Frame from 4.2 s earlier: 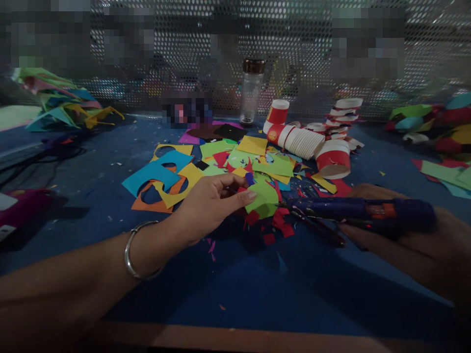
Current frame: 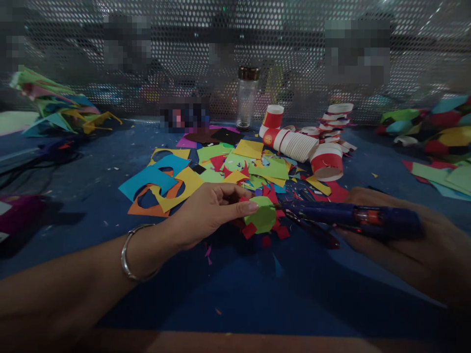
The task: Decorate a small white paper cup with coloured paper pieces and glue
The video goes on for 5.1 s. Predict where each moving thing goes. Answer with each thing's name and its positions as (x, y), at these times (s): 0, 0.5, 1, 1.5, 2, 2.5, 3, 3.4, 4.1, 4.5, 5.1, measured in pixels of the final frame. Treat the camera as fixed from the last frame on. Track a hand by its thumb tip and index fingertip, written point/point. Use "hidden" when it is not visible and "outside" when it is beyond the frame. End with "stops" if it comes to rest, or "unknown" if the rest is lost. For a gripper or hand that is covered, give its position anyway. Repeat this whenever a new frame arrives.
small white paper cup base with green paper circle: (261, 214) (262, 217) (260, 214) (254, 206) (253, 202) (256, 203) (256, 202) (256, 202) (261, 213) (264, 218) (269, 215)
dark blue glue gun: (355, 218) (355, 202) (358, 188) (352, 195) (362, 205) stops
left hand: (264, 206)/(254, 208) (262, 214)/(254, 207) (264, 209)/(252, 202) (258, 199)/(246, 196) (257, 195)/(245, 195) (260, 197)/(247, 195) (258, 196)/(249, 194) (261, 198)/(246, 194) (258, 215)/(255, 205) (264, 220)/(253, 211) (271, 224)/(249, 212)
right hand: (340, 227)/(330, 217) (340, 211)/(341, 210) (356, 193)/(362, 200) (353, 198)/(346, 189) (284, 212)/(279, 210) (285, 213)/(283, 213) (282, 212)/(284, 214) (285, 210)/(287, 211) (282, 201)/(286, 202) (285, 204)/(288, 201) (286, 203)/(292, 201)

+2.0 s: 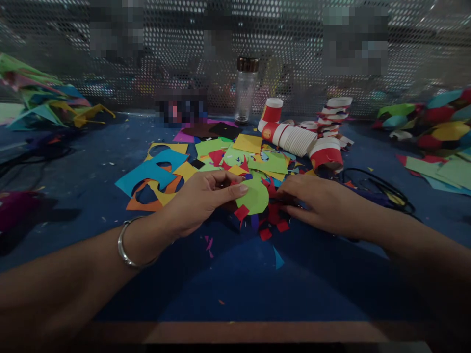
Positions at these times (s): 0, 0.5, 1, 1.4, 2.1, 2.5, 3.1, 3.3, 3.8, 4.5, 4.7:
small white paper cup base with green paper circle: (253, 196) (256, 197) (257, 195) (256, 196) (261, 207) (265, 211) (270, 208) (270, 209) (274, 214) (278, 220) (275, 215)
left hand: (258, 189)/(246, 189) (261, 191)/(247, 189) (259, 190)/(249, 188) (262, 191)/(246, 188) (259, 208)/(255, 199) (265, 213)/(254, 204) (272, 217)/(249, 206) (275, 222)/(245, 209) (286, 237)/(249, 217) (293, 248)/(252, 225) (286, 240)/(250, 217)
right hand: (283, 205)/(279, 204) (284, 206)/(282, 207) (281, 205)/(283, 208) (285, 203)/(287, 204) (283, 194)/(286, 196) (285, 197)/(288, 194) (287, 196)/(292, 194) (289, 197)/(291, 192) (284, 199)/(288, 194) (277, 201)/(282, 195) (286, 191)/(287, 191)

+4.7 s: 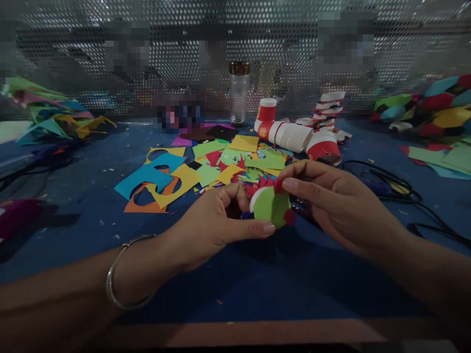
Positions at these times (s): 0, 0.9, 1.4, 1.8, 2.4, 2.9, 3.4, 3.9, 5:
small white paper cup base with green paper circle: (270, 207) (240, 168) (239, 169) (238, 167) (242, 180) (245, 189) (248, 198) (261, 221) (266, 248)
small red paper piece: (279, 186) (249, 155) (250, 156) (248, 155) (256, 174) (262, 186) (268, 200) (285, 227) (289, 261)
small red paper piece: hidden (262, 229) (263, 230) (264, 221) (274, 212) (284, 200) (289, 191) (287, 192) (281, 204)
left hand: (282, 231)/(244, 210) (233, 175)/(224, 166) (233, 176)/(226, 164) (233, 175)/(225, 163) (241, 180)/(235, 169) (243, 183)/(238, 179) (250, 190)/(246, 183) (261, 210)/(262, 199) (272, 239)/(278, 209)
right hand: (278, 181)/(281, 182) (266, 231)/(264, 232) (266, 230)/(267, 234) (271, 221)/(270, 224) (275, 218)/(283, 215) (278, 206)/(283, 197) (286, 192)/(289, 190) (280, 191)/(286, 192) (275, 200)/(272, 202)

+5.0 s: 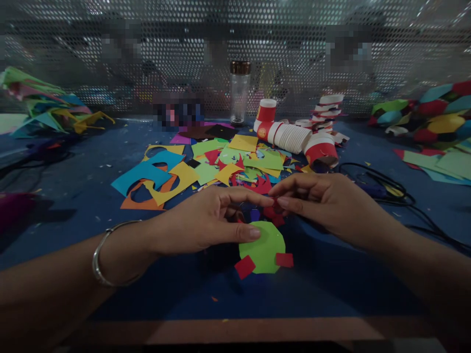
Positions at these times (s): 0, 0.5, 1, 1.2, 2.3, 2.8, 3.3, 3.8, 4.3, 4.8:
small white paper cup base with green paper circle: (262, 247) (261, 245) (256, 220) (257, 223) (261, 231) (261, 230) (264, 219) (261, 212) (260, 197) (265, 199)
small red paper piece: (284, 260) (284, 259) (275, 224) (277, 229) (281, 238) (279, 240) (282, 231) (280, 223) (277, 204) (280, 219)
small red paper piece: (278, 203) (278, 200) (279, 200) (275, 207) (273, 215) (273, 215) (278, 207) (276, 202) (274, 183) (277, 184)
left hand: (268, 238)/(275, 209) (265, 234)/(274, 205) (261, 214)/(259, 190) (262, 215)/(259, 189) (266, 224)/(261, 191) (265, 224)/(261, 190) (260, 222)/(256, 192) (255, 206)/(250, 188) (254, 197)/(247, 182) (263, 205)/(251, 187)
right hand: (273, 200)/(269, 201) (273, 195)/(271, 197) (273, 202)/(277, 201) (268, 213)/(274, 209) (268, 225)/(270, 219) (267, 225)/(268, 221) (267, 214)/(269, 209) (268, 205)/(269, 201) (272, 203)/(270, 188) (272, 209)/(270, 186)

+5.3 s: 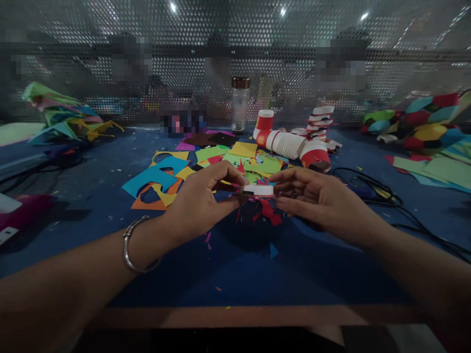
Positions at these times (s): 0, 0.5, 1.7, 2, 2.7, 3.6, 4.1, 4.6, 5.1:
small white paper cup base with green paper circle: (258, 190) (264, 195) (254, 200) (247, 197) (243, 197) (243, 228) stops
clear ballpoint pen: hidden hidden hidden (330, 217) (330, 217) (330, 217) (302, 243) (297, 232) (317, 194)
left hand: (250, 198)/(244, 190) (247, 197)/(254, 208) (255, 198)/(247, 179) (251, 203)/(247, 188) (252, 198)/(242, 191) (256, 201)/(250, 200) (296, 236)/(272, 246) (274, 200)/(267, 221) (268, 199)/(268, 208)
right hand: (270, 206)/(269, 187) (274, 194)/(270, 181) (271, 191)/(272, 181) (289, 170)/(290, 171) (304, 164)/(307, 167) (291, 189)/(287, 185) (268, 204)/(262, 204) (272, 197)/(258, 199) (276, 195)/(260, 192)

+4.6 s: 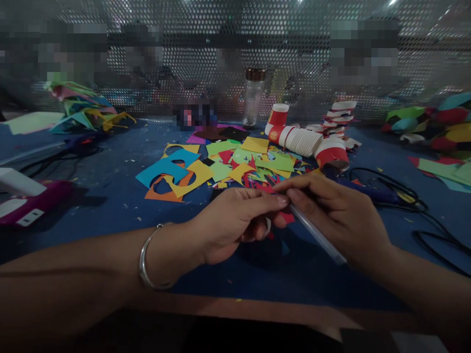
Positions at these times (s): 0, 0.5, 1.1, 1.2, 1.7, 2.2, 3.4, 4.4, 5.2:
small white paper cup base with green paper circle: (261, 227) (261, 227) (255, 220) (255, 219) (255, 221) (255, 220) (250, 222) stops
clear ballpoint pen: (315, 231) (341, 194) (309, 200) (307, 201) (296, 206) (299, 212) (297, 195) (303, 202) (286, 195)
left hand: (291, 197)/(284, 218) (285, 196)/(284, 204) (255, 241)/(262, 206) (254, 241)/(262, 207) (250, 238)/(259, 210) (249, 238)/(259, 210) (247, 241)/(257, 213) stops
right hand: (289, 194)/(274, 195) (294, 192)/(276, 187) (279, 206)/(277, 208) (277, 206)/(275, 208) (270, 209)/(266, 213) (270, 216)/(267, 223) (269, 203)/(278, 225) (270, 199)/(275, 216) (258, 200)/(263, 216)

